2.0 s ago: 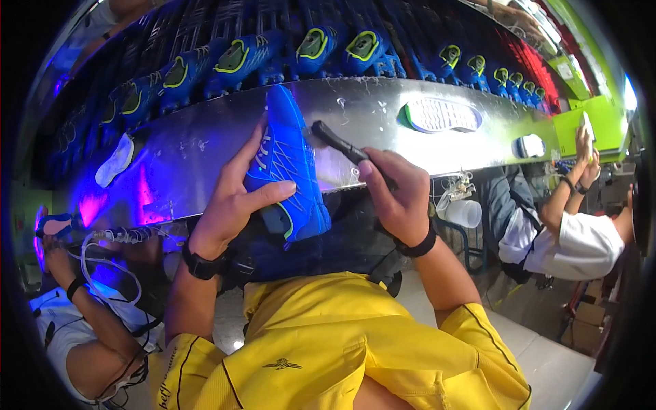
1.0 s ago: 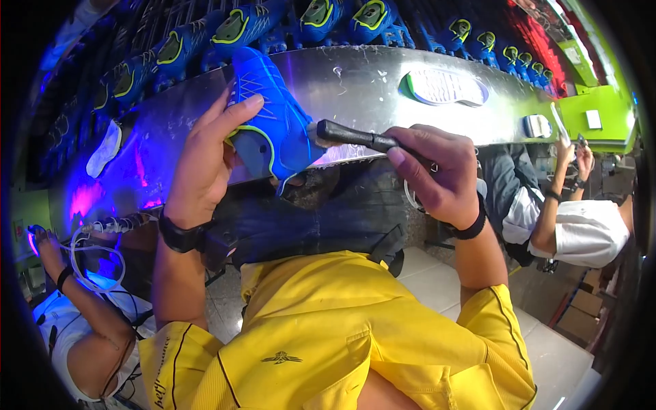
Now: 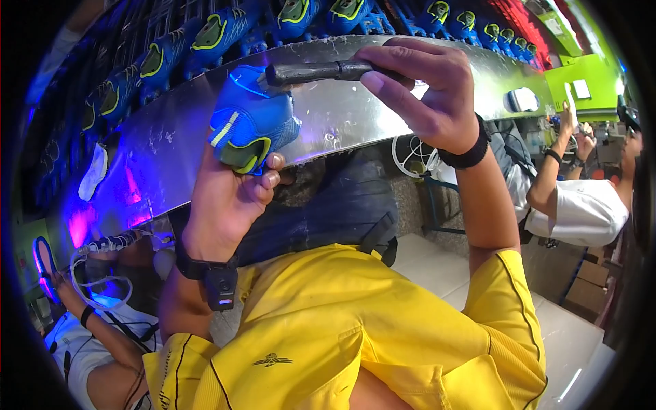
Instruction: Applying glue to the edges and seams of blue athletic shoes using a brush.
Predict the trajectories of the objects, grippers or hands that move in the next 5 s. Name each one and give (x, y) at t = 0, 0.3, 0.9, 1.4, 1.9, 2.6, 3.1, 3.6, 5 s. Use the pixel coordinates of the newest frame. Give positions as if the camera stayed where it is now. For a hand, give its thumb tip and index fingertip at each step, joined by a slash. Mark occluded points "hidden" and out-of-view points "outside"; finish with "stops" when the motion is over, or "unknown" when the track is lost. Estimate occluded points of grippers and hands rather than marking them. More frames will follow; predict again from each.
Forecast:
black-handled glue brush: (328, 71) (337, 75) (370, 97) (440, 83) (481, 104) (457, 97) (345, 107) (263, 135) (248, 189)
blue athletic shoe with lime collar: (253, 119) (268, 121) (306, 110) (465, 45) outside (376, 2) stops
blue athletic shoe with lime collar: (348, 10) (348, 10) (348, 10) (348, 10) (328, 12) (300, 16) (224, 78) (217, 187) (217, 201)
left hand: (221, 121)/(264, 130) (246, 134)/(276, 141) (276, 128)/(310, 139) (348, 37)/(365, 48) (416, 9)/outside (316, 4)/outside (190, 69)/(196, 50) (221, 200)/(181, 169) (222, 212)/(184, 197)
right hand: (369, 83)/(361, 59) (371, 88)/(363, 63) (388, 107)/(383, 93) (455, 104)/(443, 99) (486, 121)/(472, 115) (465, 129)/(452, 116) (360, 137)/(356, 126) (283, 153)/(283, 155) (267, 198)/(266, 195)

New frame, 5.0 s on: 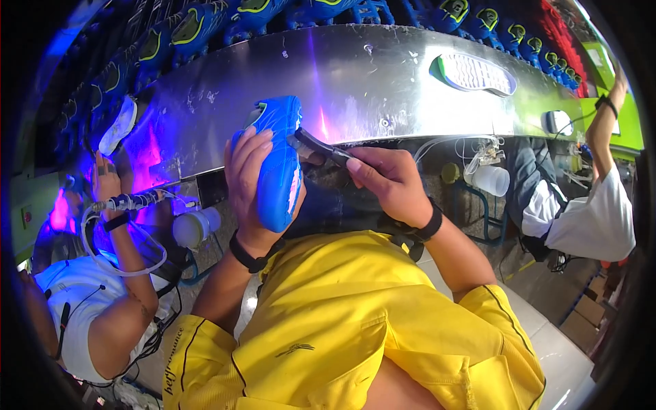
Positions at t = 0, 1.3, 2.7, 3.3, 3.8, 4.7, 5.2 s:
black-handled glue brush: (328, 151) (395, 119) (344, 104) (359, 111) (362, 108) (400, 84) (402, 60)
blue athletic shoe with lime collar: (278, 162) (325, 103) (265, 60) (292, 115) (293, 117) (303, 94) (310, 93)
left hand: (293, 170)/(267, 142) (312, 123)/(303, 64) (276, 102)/(242, 35) (290, 126)/(265, 61) (287, 121)/(272, 64) (267, 66)/(282, 69) (262, 76)/(312, 93)
right hand: (349, 163)/(343, 160) (421, 146)/(421, 123) (356, 123)/(351, 116) (381, 128)/(378, 118) (386, 126)/(382, 115) (441, 101)/(434, 83) (447, 74)/(440, 49)

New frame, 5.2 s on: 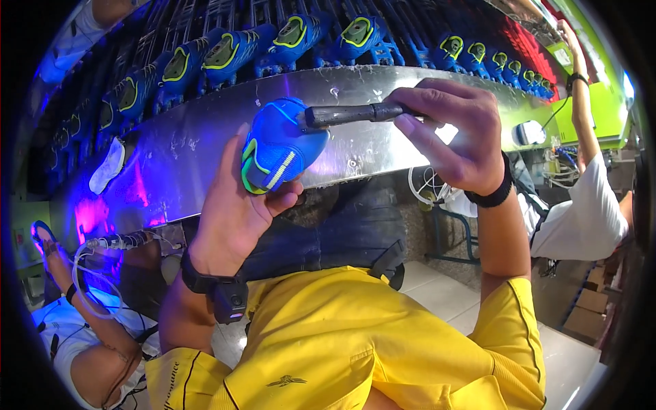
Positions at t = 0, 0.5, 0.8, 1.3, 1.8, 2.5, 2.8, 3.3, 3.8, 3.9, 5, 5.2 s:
black-handled glue brush: (359, 113) (353, 108) (358, 118) (368, 125) (457, 131) (459, 153) (454, 149) (445, 130) (348, 125) (334, 129) (291, 158) (290, 173)
blue athletic shoe with lime collar: (282, 143) (275, 150) (281, 157) (296, 167) (369, 56) (426, 47) (412, 40) stops
blue athletic shoe with lime collar: (358, 36) (358, 36) (358, 36) (358, 36) (358, 36) (358, 36) (366, 48) (331, 34) (252, 122) (262, 153) (251, 202) (251, 202)
left hand: (238, 129)/(283, 143) (256, 156)/(288, 168) (273, 166)/(300, 175) (277, 153)/(315, 160) (334, 40)/(341, 39) (417, 50)/(414, 36) (396, 23)/(394, 4) (321, 9)/(322, 15) (273, 148)/(231, 90) (271, 172)/(239, 122) (267, 210)/(241, 194) (265, 210)/(238, 194)
right hand: (400, 122)/(394, 98) (392, 122)/(382, 95) (386, 129)/(383, 108) (391, 136)/(381, 129) (466, 153)/(455, 150) (465, 169)/(455, 165) (461, 165)/(448, 162) (458, 150)/(442, 152) (360, 148)/(358, 144) (347, 151)/(346, 150) (305, 171)/(304, 173) (306, 184)/(304, 183)

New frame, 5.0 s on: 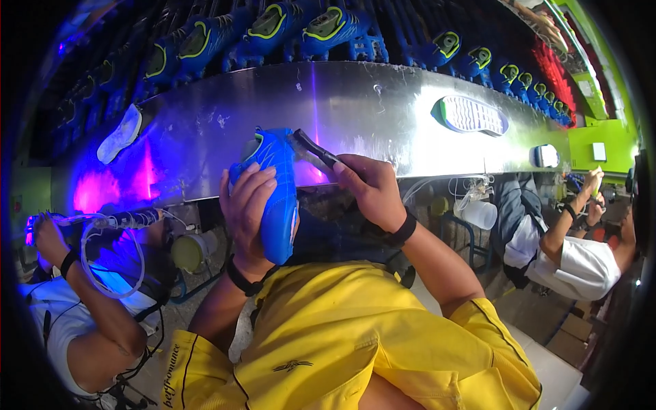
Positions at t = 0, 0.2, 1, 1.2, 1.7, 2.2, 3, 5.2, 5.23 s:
black-handled glue brush: (321, 153) (318, 167) (322, 191) (328, 196) (343, 202) (383, 164) (342, 110) (367, 178) (367, 179)
blue athletic shoe with lime collar: (272, 193) (271, 193) (273, 192) (274, 191) (285, 177) (319, 148) (287, 103) (286, 151) (286, 150)
left hand: (292, 203)/(273, 184) (290, 203)/(270, 184) (288, 200)/(270, 176) (290, 198)/(269, 173) (301, 193)/(286, 151) (311, 163)/(304, 108) (292, 128)/(279, 83) (282, 148)/(264, 96) (281, 146)/(263, 96)
right hand: (335, 167)/(332, 169) (334, 180)/(331, 179) (345, 204)/(338, 209) (348, 211)/(343, 208) (363, 218)/(352, 207) (411, 190)/(408, 170) (358, 132)/(355, 117) (392, 191)/(386, 180) (394, 193)/(388, 181)

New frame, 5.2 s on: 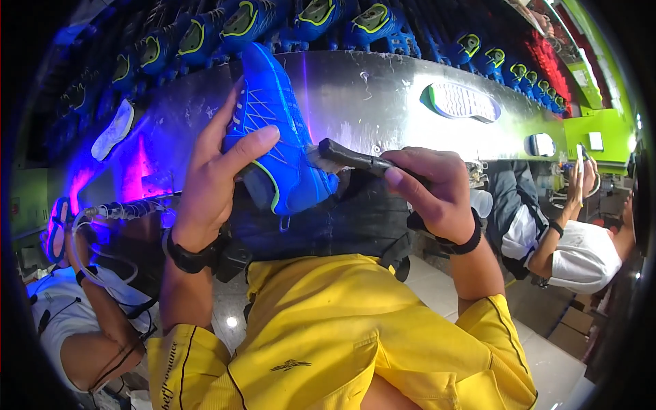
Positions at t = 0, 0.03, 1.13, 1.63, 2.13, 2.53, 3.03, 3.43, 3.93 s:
black-handled glue brush: (361, 161) (361, 162) (384, 100) (391, 103) (396, 123) (400, 121) (400, 116) (454, 119) (487, 153)
blue athletic shoe with lime collar: (279, 135) (279, 134) (295, 128) (299, 134) (306, 137) (321, 140) (334, 147) (401, 92) (447, 41)
left hand: (273, 130)/(256, 81) (272, 128)/(256, 81) (248, 115)/(296, 132) (271, 135)/(318, 154) (299, 148)/(335, 164) (305, 142)/(342, 163) (306, 117)/(353, 141) (372, 66)/(386, 70) (460, 44)/(455, 19)
right hand: (386, 174)/(380, 163) (388, 175)/(383, 163) (424, 117)/(419, 92) (423, 118)/(418, 93) (415, 136)/(411, 116) (431, 137)/(421, 116) (423, 130)/(415, 124) (462, 142)/(459, 134) (490, 171)/(483, 165)

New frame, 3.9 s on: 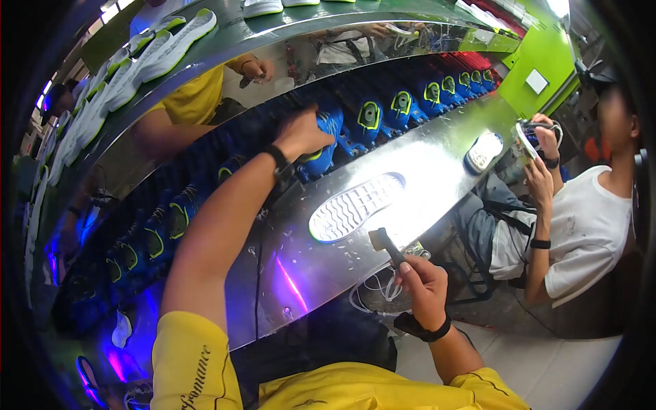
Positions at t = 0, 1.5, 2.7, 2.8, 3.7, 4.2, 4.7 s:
black-handled glue brush: (393, 251) (234, 265) (256, 297) (253, 297) (254, 318) (268, 344) (275, 335)
blue athletic shoe with lime collar: (322, 141) (291, 199) stops
blue athletic shoe with lime collar: hidden (206, 271) (247, 336) (246, 337) (245, 333) (243, 327) (253, 305)
left hand: (329, 140)/(314, 114) (191, 330)/(158, 296) (250, 351)/(221, 348) (250, 352)/(221, 349) (249, 350)/(221, 346) (247, 348)/(216, 341) (242, 335)/(208, 319)
right hand: (401, 268)/(394, 264) (250, 280)/(246, 271) (272, 307)/(275, 306) (270, 306)/(273, 305) (267, 325)/(270, 315) (283, 353)/(278, 342) (297, 347)/(290, 335)

